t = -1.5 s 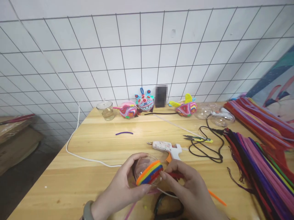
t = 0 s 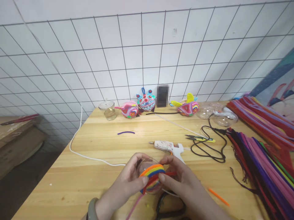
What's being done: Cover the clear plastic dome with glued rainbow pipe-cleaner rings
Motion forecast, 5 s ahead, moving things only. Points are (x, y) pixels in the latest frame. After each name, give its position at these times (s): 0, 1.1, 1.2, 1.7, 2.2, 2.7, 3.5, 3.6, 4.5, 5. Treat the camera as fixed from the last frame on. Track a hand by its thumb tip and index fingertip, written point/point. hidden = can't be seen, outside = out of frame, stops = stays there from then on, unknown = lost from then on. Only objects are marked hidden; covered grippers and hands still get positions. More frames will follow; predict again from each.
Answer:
left hand: (149, 177)/(151, 162) (153, 184)/(152, 162) (154, 187)/(153, 162) (155, 185)/(152, 162) (155, 186)/(151, 159) (148, 179)/(153, 162) (159, 190)/(153, 160) (158, 190)/(154, 160) (153, 191)/(153, 155) (152, 190)/(154, 158)
right hand: (157, 173)/(160, 166) (158, 170)/(160, 167) (158, 170)/(160, 167) (158, 169)/(159, 167) (159, 166)/(159, 168) (160, 165)/(158, 168) (160, 166)/(158, 167) (160, 166)/(159, 167) (160, 166)/(159, 166) (160, 168)/(159, 167)

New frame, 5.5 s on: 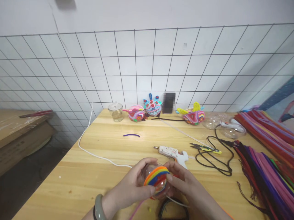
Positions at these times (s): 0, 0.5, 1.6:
clear plastic dome with rainbow pipe-cleaner rings: (156, 180) (155, 178) (135, 154)
left hand: (158, 191)/(159, 164) (156, 189)/(157, 162) (139, 154)/(132, 143)
right hand: (165, 175)/(163, 171) (167, 174)/(163, 169) (178, 166)/(189, 174)

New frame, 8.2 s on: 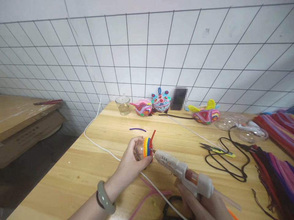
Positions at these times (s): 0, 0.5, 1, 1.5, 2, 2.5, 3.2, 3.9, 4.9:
clear plastic dome with rainbow pipe-cleaner rings: (144, 149) (144, 148) (145, 150) (147, 153) (150, 155) (146, 149) (145, 149) (152, 161) (152, 166)
white hot glue gun: hidden hidden hidden (179, 162) (178, 173) stops
yellow and black thread snips: (217, 150) (217, 150) (217, 150) (217, 150) (217, 150) (217, 150) (207, 147) (171, 162) (171, 167)
left hand: (154, 156)/(145, 141) (154, 155)/(145, 142) (154, 154)/(144, 142) (151, 153)/(145, 141) (152, 156)/(148, 142) (147, 149)/(142, 138) (149, 154)/(143, 139) (152, 172)/(154, 149) (152, 179)/(156, 153)

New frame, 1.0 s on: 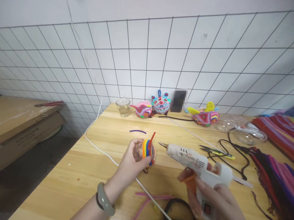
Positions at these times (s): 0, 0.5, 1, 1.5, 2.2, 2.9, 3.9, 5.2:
clear plastic dome with rainbow pipe-cleaner rings: (146, 152) (147, 155) (150, 157) (147, 151) (145, 151) (152, 163) (152, 168) (153, 167)
white hot glue gun: hidden (179, 164) (178, 175) stops
yellow and black thread snips: (217, 153) (217, 153) (217, 153) (217, 153) (206, 149) (172, 164) (171, 169) (174, 169)
left hand: (154, 156)/(144, 144) (152, 154)/(145, 143) (152, 157)/(148, 144) (147, 150)/(142, 140) (149, 156)/(144, 141) (152, 174)/(154, 151) (152, 181)/(156, 155) (151, 178)/(156, 153)

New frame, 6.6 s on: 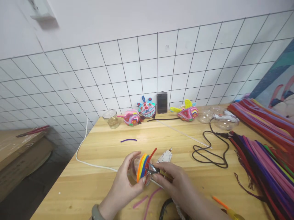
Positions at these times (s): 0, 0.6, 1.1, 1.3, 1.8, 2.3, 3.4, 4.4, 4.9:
clear plastic dome with rainbow pipe-cleaner rings: (142, 168) (140, 165) (143, 170) (143, 171) (143, 174) (143, 176) (144, 177) (144, 174) (144, 174)
yellow and black thread snips: (155, 170) (154, 171) (157, 169) (158, 170) (158, 173) (158, 175) stops
left hand: (143, 176)/(139, 154) (143, 171)/(137, 152) (144, 179)/(142, 156) (144, 182)/(142, 157) (143, 186)/(142, 157) (143, 188)/(143, 158) (143, 190)/(144, 158) (144, 186)/(143, 157) (144, 186)/(143, 157)
right hand: (153, 175)/(148, 168) (151, 175)/(147, 170) (156, 175)/(150, 165) (157, 175)/(150, 166) (159, 179)/(153, 171) (160, 181)/(153, 175) (162, 179)/(154, 176) (160, 179)/(152, 174) (160, 179)/(152, 174)

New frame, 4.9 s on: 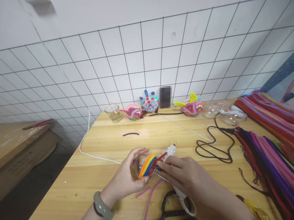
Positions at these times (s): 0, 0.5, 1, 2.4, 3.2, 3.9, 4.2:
right hand: (163, 172)/(154, 167) (163, 172)/(154, 167) (164, 174)/(156, 166) (162, 172)/(156, 162) (161, 169)/(153, 161) (159, 171)/(152, 165) (159, 171)/(151, 164)

